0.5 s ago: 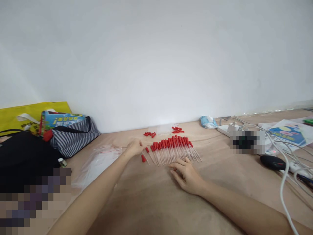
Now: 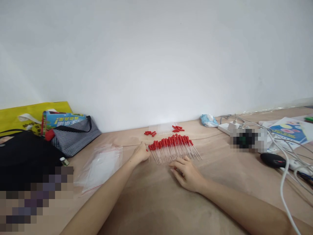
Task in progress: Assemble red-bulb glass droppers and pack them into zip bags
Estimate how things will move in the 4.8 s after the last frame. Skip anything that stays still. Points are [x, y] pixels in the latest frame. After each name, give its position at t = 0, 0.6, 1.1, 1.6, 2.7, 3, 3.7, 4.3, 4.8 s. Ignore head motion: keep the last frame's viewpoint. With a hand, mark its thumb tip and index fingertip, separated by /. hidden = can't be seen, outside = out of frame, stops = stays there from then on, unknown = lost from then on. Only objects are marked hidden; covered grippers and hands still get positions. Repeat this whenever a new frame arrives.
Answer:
red-bulb glass dropper: [149, 155] [144, 160] [165, 185] [164, 166] [161, 166] [162, 167] [165, 177] [164, 171] [154, 160]
red-bulb glass dropper: hidden hidden [146, 157] [135, 159] stops
left hand: [148, 153]/[147, 147] [146, 158]/[145, 152] [171, 181]/[169, 170] [160, 172]/[160, 171] [160, 171]/[162, 171] [161, 171]/[163, 170] [163, 178]/[164, 183] [160, 172]/[163, 169] [151, 154]/[148, 153]
right hand: [173, 170]/[169, 169] [175, 169]/[170, 166] [174, 177]/[169, 178] [177, 168]/[173, 167] [175, 169]/[170, 168] [174, 171]/[170, 171] [174, 175]/[174, 180] [171, 173]/[169, 175] [165, 176]/[162, 168]

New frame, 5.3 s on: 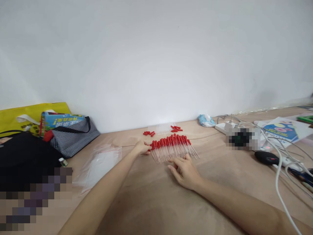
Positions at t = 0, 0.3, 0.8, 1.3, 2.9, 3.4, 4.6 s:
red-bulb glass dropper: [139, 156] [140, 156] [147, 154] stops
clear zip bag: [99, 167] [99, 167] [99, 167] [99, 167] [103, 167] [149, 173] [160, 187]
left hand: [152, 142]/[151, 141] [135, 158]/[140, 156] [143, 155]/[146, 157] [142, 154]/[145, 155] [107, 159]/[102, 158] [138, 169]/[138, 167] [160, 206]/[165, 179]
right hand: [171, 167]/[168, 164] [173, 166]/[169, 165] [173, 167]/[169, 167] [173, 167]/[170, 169] [173, 169]/[171, 172] [174, 164]/[173, 168] [185, 192]/[177, 184]

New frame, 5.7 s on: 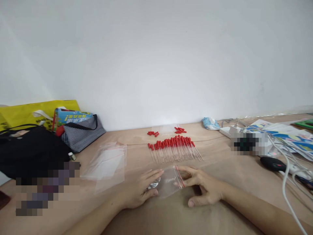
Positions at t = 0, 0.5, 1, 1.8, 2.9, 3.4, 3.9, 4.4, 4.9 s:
clear zip bag: [166, 183] [169, 181] [170, 181] [170, 181] [169, 179] [170, 179] [170, 178] [172, 178] [174, 179]
red-bulb glass dropper: hidden hidden [194, 147] [189, 162] [174, 180] stops
red-bulb glass dropper: hidden hidden hidden hidden hidden [186, 143] [194, 159] [175, 173] [173, 176]
left hand: [158, 193]/[164, 173] [163, 194]/[168, 173] [164, 193]/[167, 172] [159, 199]/[164, 174] [158, 193]/[164, 185] [158, 189]/[166, 184] [157, 187]/[167, 183] [159, 189]/[168, 175] [161, 190]/[160, 185]
right hand: [191, 209]/[174, 186] [185, 169]/[184, 173] [187, 138]/[188, 140] [195, 150]/[196, 155] [188, 138]/[187, 139] [181, 134]/[182, 137] [201, 145]/[201, 150] [184, 170]/[185, 166] [188, 180]/[182, 164]

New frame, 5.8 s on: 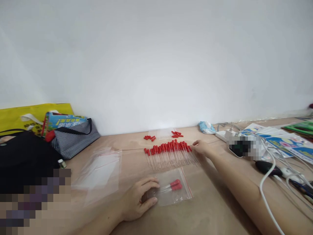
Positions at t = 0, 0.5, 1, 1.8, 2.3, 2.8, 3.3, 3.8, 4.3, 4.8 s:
red-bulb glass dropper: [193, 155] [197, 152] [195, 161] [167, 179] [168, 180] [168, 180] [168, 180] hidden hidden hidden
red-bulb glass dropper: hidden hidden hidden hidden [191, 151] [191, 157] [193, 164] [176, 176] [169, 181] [169, 180]
left hand: [156, 202]/[161, 191] [155, 200]/[161, 190] [155, 198]/[162, 188] [154, 202]/[161, 184] [155, 202]/[162, 185] [155, 202]/[162, 185] [155, 199]/[163, 186] [155, 200]/[163, 186] [154, 201]/[161, 182] [155, 202]/[162, 185]
right hand: [191, 148]/[192, 147] [191, 139]/[190, 139] [198, 152]/[201, 149] [183, 172]/[180, 170] [185, 141]/[184, 143] unknown

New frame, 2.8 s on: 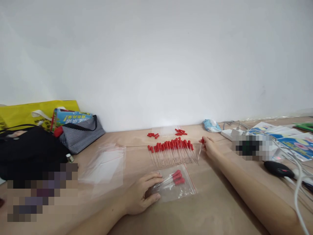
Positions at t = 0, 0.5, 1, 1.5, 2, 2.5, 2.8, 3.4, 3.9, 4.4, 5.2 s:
clear zip bag: [174, 183] [174, 183] [174, 184] [174, 184] [174, 182] [174, 182] [173, 183] [174, 183] [174, 182] [173, 181] [143, 188]
red-bulb glass dropper: [195, 154] [197, 162] [180, 173] [173, 178] [172, 177] [172, 177] [172, 177] [172, 177] hidden hidden hidden
red-bulb glass dropper: hidden hidden hidden hidden [194, 151] [195, 147] [198, 161] [181, 171] [174, 178] hidden hidden
left hand: [158, 197]/[165, 182] [158, 195]/[166, 182] [158, 196]/[166, 182] [158, 197]/[164, 178] [158, 197]/[165, 181] [158, 198]/[165, 182] [159, 197]/[165, 182] [158, 198]/[165, 180] [158, 197]/[165, 180] [159, 190]/[164, 180] [149, 169]/[148, 166]

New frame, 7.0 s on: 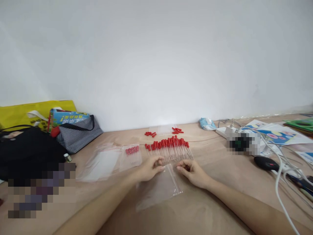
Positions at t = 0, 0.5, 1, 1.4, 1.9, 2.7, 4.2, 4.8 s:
clear zip bag: [159, 187] [165, 183] [165, 183] [164, 181] [170, 181] stops
red-bulb glass dropper: hidden hidden hidden hidden hidden [188, 147] [172, 187] [172, 187]
left hand: [165, 168]/[166, 162] [164, 200]/[166, 173] [165, 199]/[166, 171] [164, 195]/[166, 170] [161, 192]/[166, 174] [161, 193]/[166, 176] [157, 198]/[165, 176] [158, 199]/[165, 179]
right hand: [177, 169]/[177, 172] [178, 180]/[179, 183] [182, 203]/[171, 192] [185, 209]/[167, 179] [183, 156]/[181, 148] [180, 138]/[180, 139] [183, 168]/[187, 174] [181, 139]/[181, 142]

